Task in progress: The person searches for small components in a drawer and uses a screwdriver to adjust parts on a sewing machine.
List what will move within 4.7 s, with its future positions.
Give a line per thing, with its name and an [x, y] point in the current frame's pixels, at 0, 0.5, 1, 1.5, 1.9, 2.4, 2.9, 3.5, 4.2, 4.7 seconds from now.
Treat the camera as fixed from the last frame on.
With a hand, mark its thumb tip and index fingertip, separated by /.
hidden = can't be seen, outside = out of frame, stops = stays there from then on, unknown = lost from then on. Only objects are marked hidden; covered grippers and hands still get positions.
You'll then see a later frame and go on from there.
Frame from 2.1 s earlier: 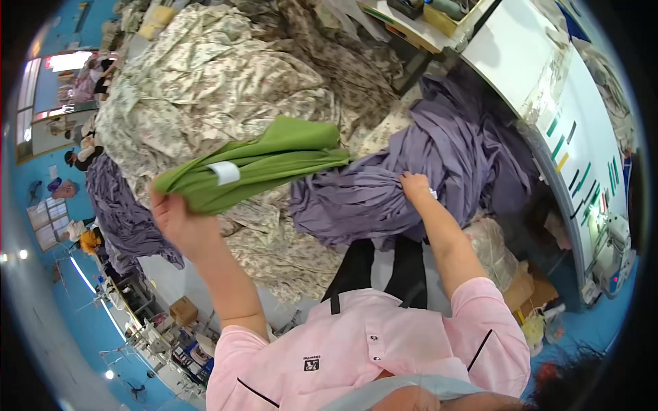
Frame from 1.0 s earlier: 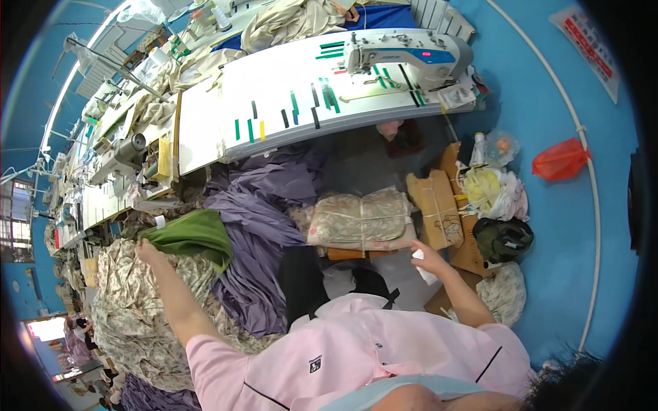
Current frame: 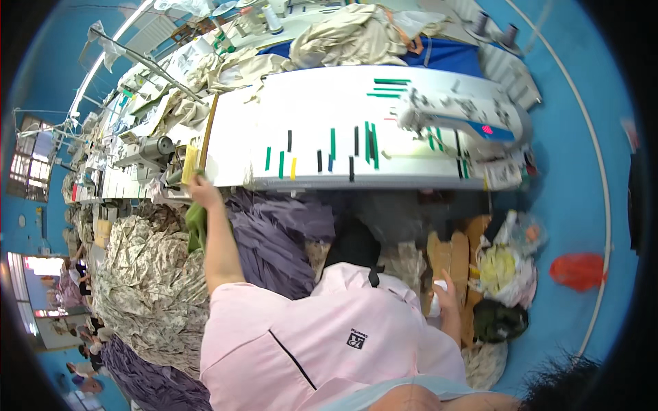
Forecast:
green fabric: [195, 224] [241, 194] [242, 190] [242, 189] [244, 193] [242, 225] [251, 231] [257, 233] [251, 232] [251, 232]
stack of white labels: [438, 296] [379, 152] [357, 127] [331, 118] [339, 136] [365, 221] [366, 216] [414, 171] [451, 134] [453, 129]
left hand: [199, 176]/[199, 173] [276, 174]/[264, 167] [279, 173]/[266, 165] [280, 170]/[267, 163] [277, 162]/[266, 154] [254, 224]/[248, 218] [276, 250]/[270, 244] [287, 244]/[285, 234] [300, 231]/[299, 220] [308, 229]/[307, 219]
right hand: [433, 288]/[442, 271] [383, 184]/[384, 179] [366, 160]/[369, 159] [350, 159]/[350, 139] [349, 149]/[349, 130] [361, 207]/[365, 186] [369, 190]/[370, 178] [461, 148]/[460, 128] [462, 137]/[459, 121] [464, 125]/[469, 127]

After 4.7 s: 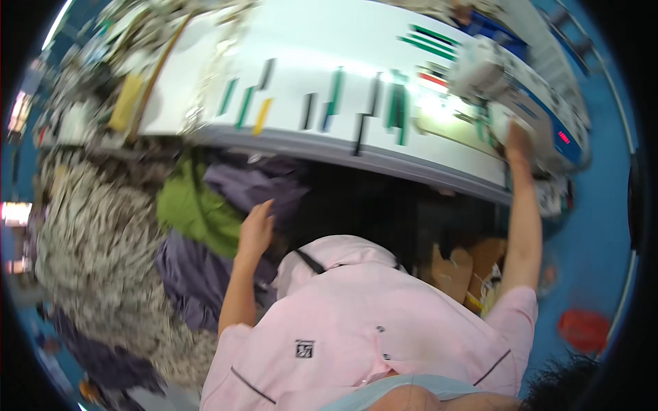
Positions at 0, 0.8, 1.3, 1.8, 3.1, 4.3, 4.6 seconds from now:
stack of white labels: [501, 121] [458, 133] hidden hidden hidden hidden hidden
white plastic drawer: hidden [266, 172] [262, 189] [255, 189] stops
clear plastic bag of green and white labels: hidden [262, 170] [254, 193] [255, 192] [203, 225] [214, 231] [212, 232]
left hand: [270, 217]/[271, 201] [256, 188]/[257, 183] [252, 219]/[252, 212] [253, 214]/[244, 190] [193, 227]/[184, 221] [205, 235]/[194, 229] [202, 237]/[191, 231]
right hand: [510, 121]/[512, 126] [323, 184]/[310, 165] [264, 215]/[242, 207] [276, 206]/[251, 195] [265, 205]/[258, 197] [263, 189]/[259, 187] [252, 193]/[251, 192]

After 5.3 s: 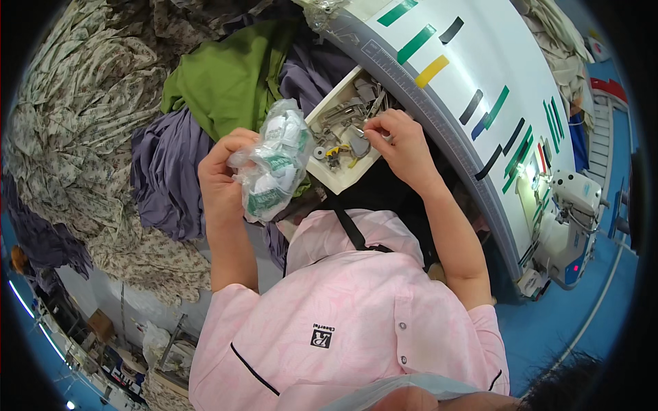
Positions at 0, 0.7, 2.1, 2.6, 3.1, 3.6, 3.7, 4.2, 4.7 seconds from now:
clear plastic bag of green and white labels: [275, 161] [261, 167] [286, 155] [335, 135] [351, 170] [351, 170] [351, 170] [351, 170] [346, 126]
small metal sewing machine part: [388, 137] hidden [412, 166] hidden hidden hidden hidden hidden hidden
left hand: [268, 167]/[256, 152] [260, 172]/[246, 158] [272, 158]/[263, 145] [332, 165]/[347, 147] [364, 138]/[378, 127] [338, 131]/[349, 124] [342, 131]/[345, 126] [358, 140]/[375, 117] [340, 166]/[353, 150]
right hand: [370, 133]/[372, 129] [365, 146]/[361, 144] [399, 166]/[400, 174] [403, 157]/[386, 163] [382, 182]/[368, 153] [385, 179]/[369, 154] [384, 179]/[369, 153] [393, 156]/[386, 134] [360, 182]/[360, 162]

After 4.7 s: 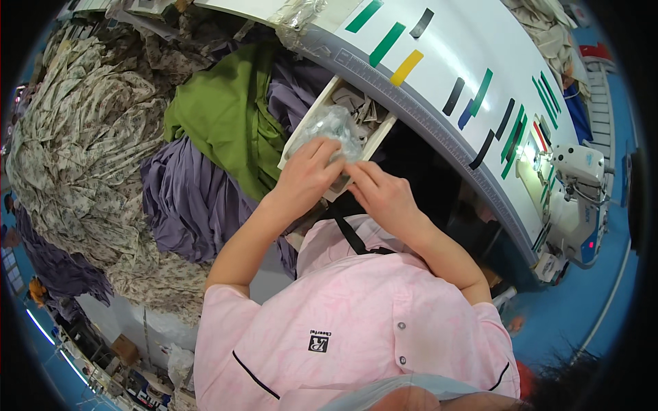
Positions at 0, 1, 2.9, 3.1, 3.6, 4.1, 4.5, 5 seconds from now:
white plastic drawer: [337, 136] [337, 136] [334, 136] [341, 129] [328, 104] [333, 85] [314, 60] hidden
clear plastic bag of green and white labels: [329, 136] [331, 144] [330, 136] [336, 118] [318, 94] hidden hidden hidden
small metal sewing machine part: hidden [417, 191] hidden hidden hidden hidden hidden [492, 230]
left hand: [332, 175]/[342, 157] [409, 195]/[418, 185] [294, 162]/[305, 150] [307, 133]/[324, 122] [310, 96]/[320, 98] [304, 60]/[316, 65] [320, 39]/[332, 44] [506, 239]/[507, 238]
right hand: [353, 187]/[349, 168] [458, 166]/[413, 155] [334, 176]/[331, 170] [342, 141]/[341, 135] [316, 123]/[319, 113] [341, 130]/[345, 119] [437, 215]/[440, 211] [494, 255]/[501, 253]

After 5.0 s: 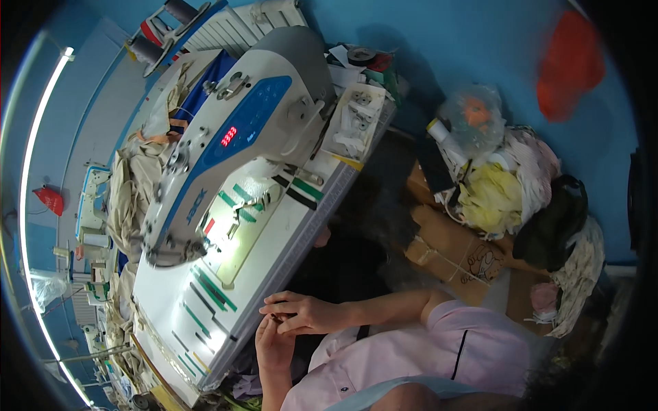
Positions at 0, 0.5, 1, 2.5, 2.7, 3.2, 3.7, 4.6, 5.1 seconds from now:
small metal sewing machine part: [278, 319] [273, 279] [269, 237] hidden hidden hidden hidden hidden hidden
black and red tape rolls: [366, 57] [366, 57] [364, 62] [435, 94] [436, 100] [422, 103] [422, 102] [418, 108] [419, 113]
beige thread spool with blue end: hidden hidden hidden [378, 52] [378, 55] [377, 64] [357, 48] [358, 70] [362, 72]
left hand: [270, 321]/[276, 309] [273, 251]/[275, 243] [282, 267]/[280, 246] [352, 62]/[353, 64] [365, 77]/[366, 79] [363, 68]/[368, 69] [348, 61]/[360, 52] [342, 80]/[356, 73] [347, 81]/[353, 76]
right hand: [286, 335]/[280, 331] [348, 131]/[344, 119] [381, 72]/[374, 70] [430, 114]/[432, 101] [428, 122]/[432, 110] [413, 127]/[418, 113] [418, 124]/[416, 111] [408, 128]/[413, 116] [408, 134]/[413, 119]

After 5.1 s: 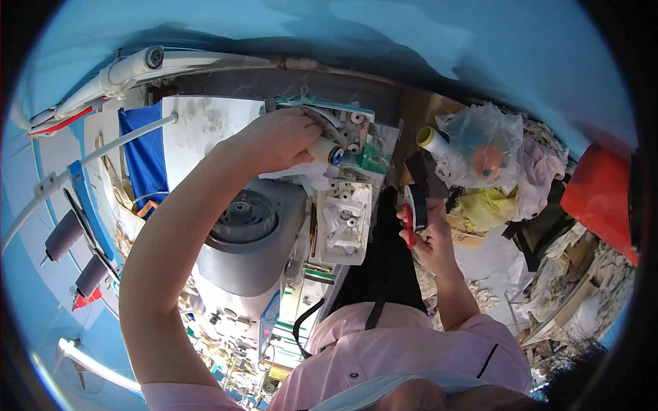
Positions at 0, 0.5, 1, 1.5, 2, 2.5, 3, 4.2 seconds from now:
left hand: [308, 158]/[311, 138] [305, 168]/[320, 133] [307, 162]/[317, 134] [318, 132]/[325, 122] [320, 133]/[327, 127] [315, 126]/[316, 125] [326, 130]/[321, 132] [305, 134]/[321, 129]

